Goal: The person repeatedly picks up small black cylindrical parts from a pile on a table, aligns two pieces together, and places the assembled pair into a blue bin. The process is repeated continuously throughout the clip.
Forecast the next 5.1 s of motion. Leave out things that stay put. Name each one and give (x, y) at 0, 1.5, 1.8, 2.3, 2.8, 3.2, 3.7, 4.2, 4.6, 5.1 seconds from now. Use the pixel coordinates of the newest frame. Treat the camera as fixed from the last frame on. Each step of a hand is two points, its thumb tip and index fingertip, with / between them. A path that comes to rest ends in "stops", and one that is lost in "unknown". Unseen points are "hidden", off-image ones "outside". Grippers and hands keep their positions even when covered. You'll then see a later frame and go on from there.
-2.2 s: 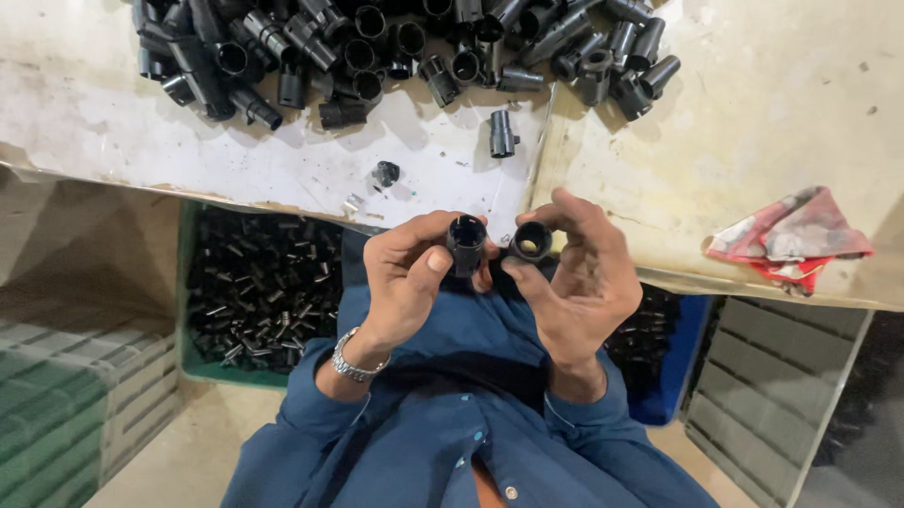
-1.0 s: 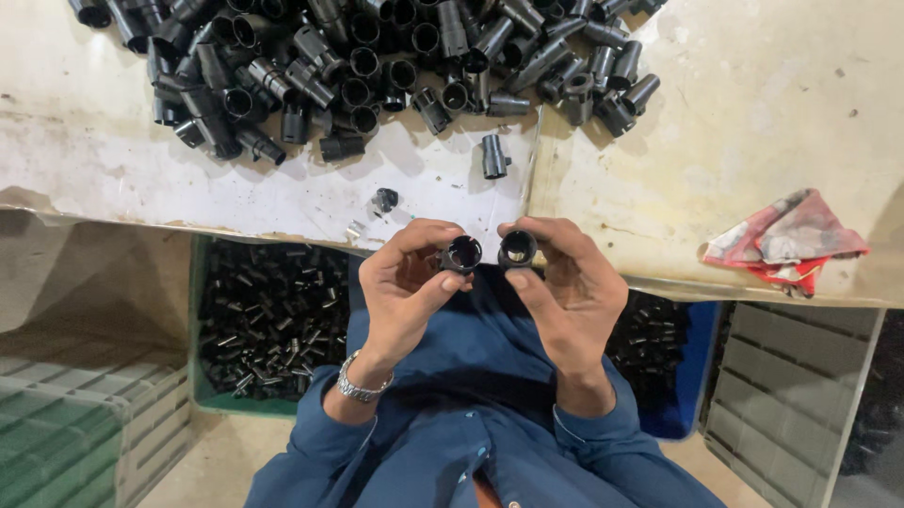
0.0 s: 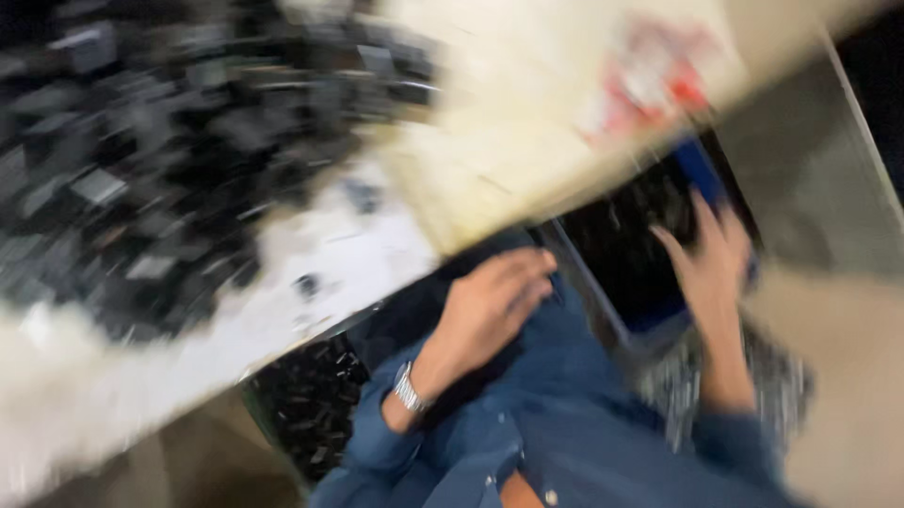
black plastic cylindrical part: hidden (337, 164) (342, 232) (386, 253) (371, 270) (375, 279) (383, 275) (390, 279) (388, 288) (400, 287)
black plastic cylindrical part: hidden (454, 136) (439, 168) (411, 239) (401, 259) (396, 257) (405, 258) (412, 255) (416, 258) (425, 275)
left hand: (544, 288)/(548, 259) (353, 180)/(330, 146) (355, 237)/(284, 205) (398, 274)/(369, 232) (389, 292)/(366, 257) (393, 295)/(362, 262) (397, 291)/(370, 256) (412, 293)/(370, 268) (402, 290)/(372, 279) (403, 293)/(384, 281)
right hand: (665, 222)/(695, 190) (437, 131)/(428, 125) (440, 184)/(405, 149) (409, 266)/(390, 219) (400, 282)/(387, 235) (401, 270)/(381, 239) (409, 276)/(390, 243) (414, 278)/(401, 237) (420, 276)/(404, 241) (423, 293)/(412, 259)

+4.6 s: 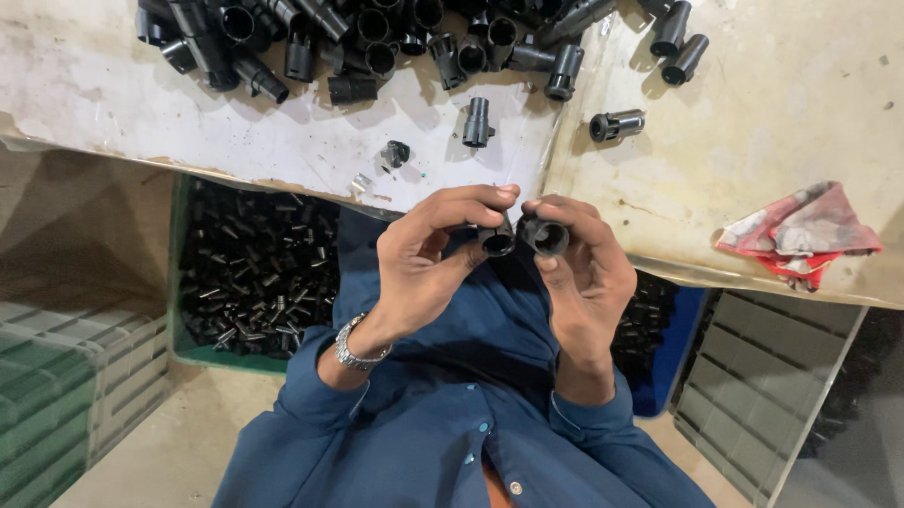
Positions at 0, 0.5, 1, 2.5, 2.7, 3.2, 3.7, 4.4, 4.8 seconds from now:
black plastic cylindrical part: (494, 237) (506, 246) (650, 342) hidden hidden hidden hidden hidden hidden
black plastic cylindrical part: (545, 234) (538, 254) (651, 368) hidden hidden hidden hidden hidden hidden
black plastic cylindrical part: (617, 126) (617, 126) (617, 126) (638, 161) (563, 207) (516, 217) (512, 224) (531, 205) (532, 200)
black plastic cylindrical part: (564, 71) (564, 71) (564, 71) (537, 135) (491, 187) (485, 201) (478, 209) (500, 205) (499, 203)
left hand: (497, 247)/(495, 220) (495, 250)/(506, 231) (588, 329)/(645, 299) (526, 165)/(540, 104) (494, 203)/(497, 156) (493, 227)/(501, 163) (483, 230)/(497, 173) stops
right hand: (535, 252)/(548, 211) (520, 267)/(542, 233) (637, 344)/(671, 331) (615, 164)/(646, 128) (565, 217)/(593, 175) (503, 234)/(533, 189) (502, 237)/(528, 194) (520, 215)/(532, 188) (520, 217)/(534, 186)

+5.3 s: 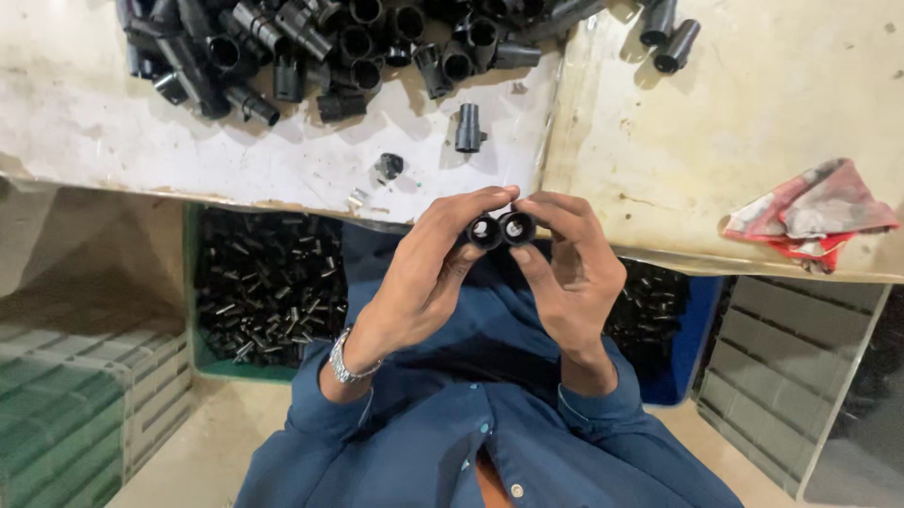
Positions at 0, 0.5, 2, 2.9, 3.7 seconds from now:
black plastic cylindrical part: (517, 229) (517, 229) (595, 332) hidden hidden
black plastic cylindrical part: (483, 231) (484, 224) (573, 323) hidden hidden
small black plastic fragment: (390, 165) (390, 165) (390, 165) (390, 165) (378, 146)
left hand: (485, 245)/(502, 194) (490, 248)/(493, 198) (542, 338)/(568, 235) (371, 190)/(356, 163) (371, 162)/(365, 135)
right hand: (513, 246)/(531, 205) (507, 251)/(533, 207) (576, 346)/(595, 316) (651, 202)/(652, 189) (467, 175)/(454, 130)

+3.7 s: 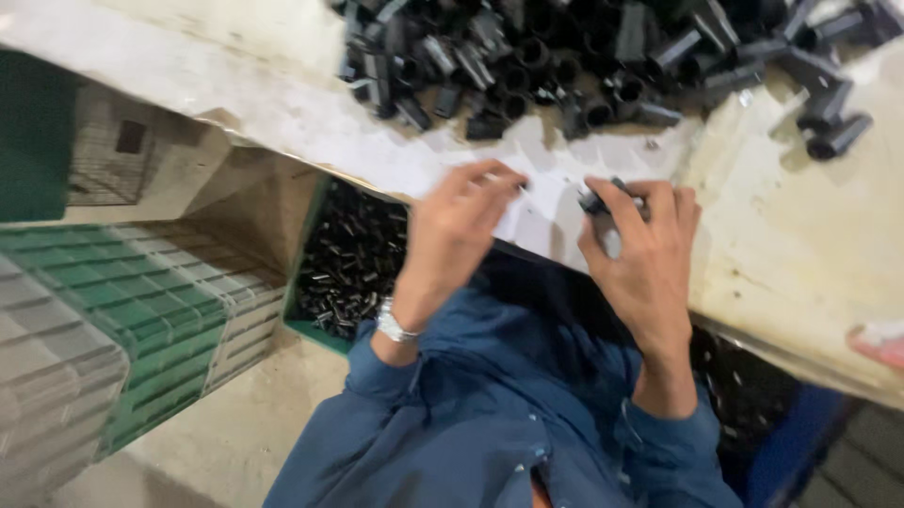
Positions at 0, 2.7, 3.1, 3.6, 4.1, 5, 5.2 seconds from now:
black plastic cylindrical part: (605, 199) (582, 193) stops
small black plastic fragment: (517, 183) (259, 44) hidden hidden hidden hidden hidden
black plastic cylindrical part: hidden hidden hidden hidden hidden (635, 239) (600, 250)
black plastic cylindrical part: hidden hidden hidden hidden hidden (660, 274) (630, 279)
left hand: (506, 195)/(511, 173) (258, 40)/(247, 17) (436, 119)/(418, 102) (745, 342)/(798, 344) (583, 225)/(603, 194) (602, 260)/(638, 222) (591, 266)/(617, 222)
right hand: (589, 227)/(590, 184) outside (574, 213)/(565, 154) (838, 363)/(860, 318) outside (630, 266)/(649, 223) (594, 279)/(624, 219)

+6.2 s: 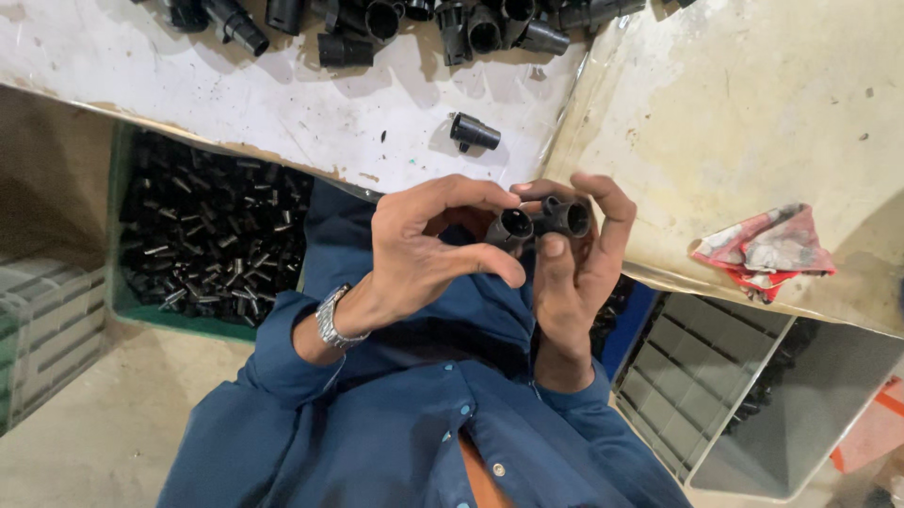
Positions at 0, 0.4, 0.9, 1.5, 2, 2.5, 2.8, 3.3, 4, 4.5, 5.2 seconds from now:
black plastic cylindrical part: (475, 133) (475, 133) (475, 133) (475, 133) (475, 133) (475, 133) (475, 133) (475, 133) (477, 155) (517, 238) (523, 242)
black plastic cylindrical part: (511, 229) (516, 230) (515, 225) (515, 233) (501, 229) (289, 242) hidden hidden hidden hidden hidden
black plastic cylindrical part: (566, 217) (554, 245) (548, 242) (553, 242) (559, 234) (326, 251) hidden hidden hidden hidden hidden
black plastic cylindrical part: (345, 49) (345, 49) (345, 49) (345, 49) (345, 49) (345, 49) (361, 75) (388, 117) (427, 178) (485, 227) (495, 235)
left hand: (517, 271)/(509, 198) (509, 258)/(524, 201) (502, 247)/(538, 195) (504, 255)/(530, 201) (495, 247)/(519, 197) (301, 258)/(312, 219) (247, 249)/(198, 207) (327, 116)/(334, 87) (427, 192)/(417, 143) (476, 253)/(471, 192) (496, 261)/(490, 214)
right hand: (551, 236)/(577, 186) (528, 257)/(565, 220) (529, 254)/(570, 219) (541, 257)/(573, 218) (573, 247)/(563, 208) (412, 285)/(410, 229) outside outside (476, 183)/(493, 136) (500, 265)/(532, 207) (520, 259)/(527, 211)

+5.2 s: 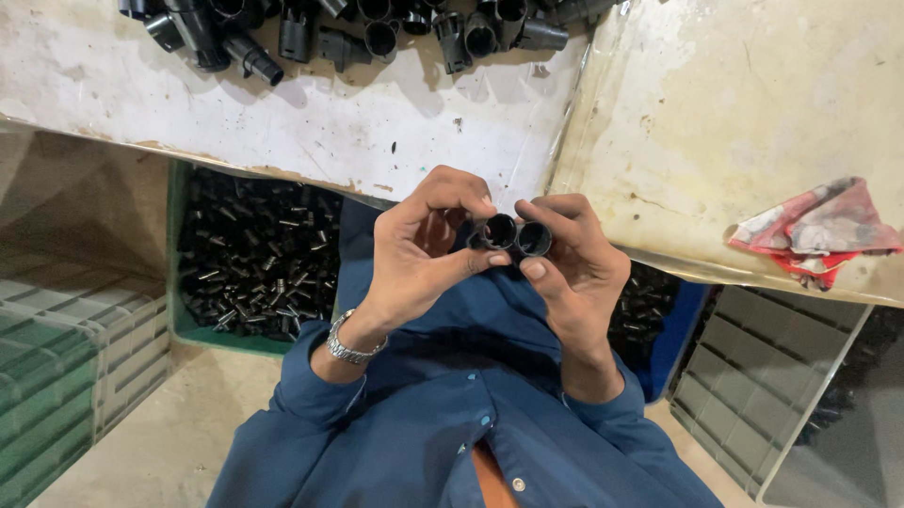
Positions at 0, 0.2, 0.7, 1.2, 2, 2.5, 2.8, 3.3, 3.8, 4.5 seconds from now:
black plastic cylindrical part: (533, 240) (534, 239) (534, 247) (517, 249) (511, 242) (435, 236) hidden hidden hidden hidden
black plastic cylindrical part: (494, 233) (500, 239) (500, 236) (493, 225) (495, 209) (407, 229) hidden hidden hidden hidden
black plastic cylindrical part: (343, 48) (343, 48) (343, 48) (343, 48) (343, 48) (343, 48) (343, 48) (368, 67) (341, 147) (475, 186)
black plastic cylindrical part: hidden hidden hidden hidden hidden hidden hidden hidden (385, 39) (529, 209)
left hand: (501, 260)/(488, 212) (504, 264)/(492, 219) (501, 260)/(493, 212) (488, 251)/(496, 200) (486, 230)/(503, 183) (419, 252)/(419, 201) (283, 239)/(264, 199) (373, 87)/(363, 14) (335, 161)/(325, 128) (433, 176)/(487, 168)
right hand: (526, 257)/(530, 207) (535, 259)/(528, 210) (531, 266)/(540, 216) (508, 272)/(537, 226) (502, 264)/(530, 218) (478, 263)/(491, 223) (461, 159)/(453, 106) (504, 124)/(503, 79) (381, 73)/(387, 8) (499, 226)/(542, 183)

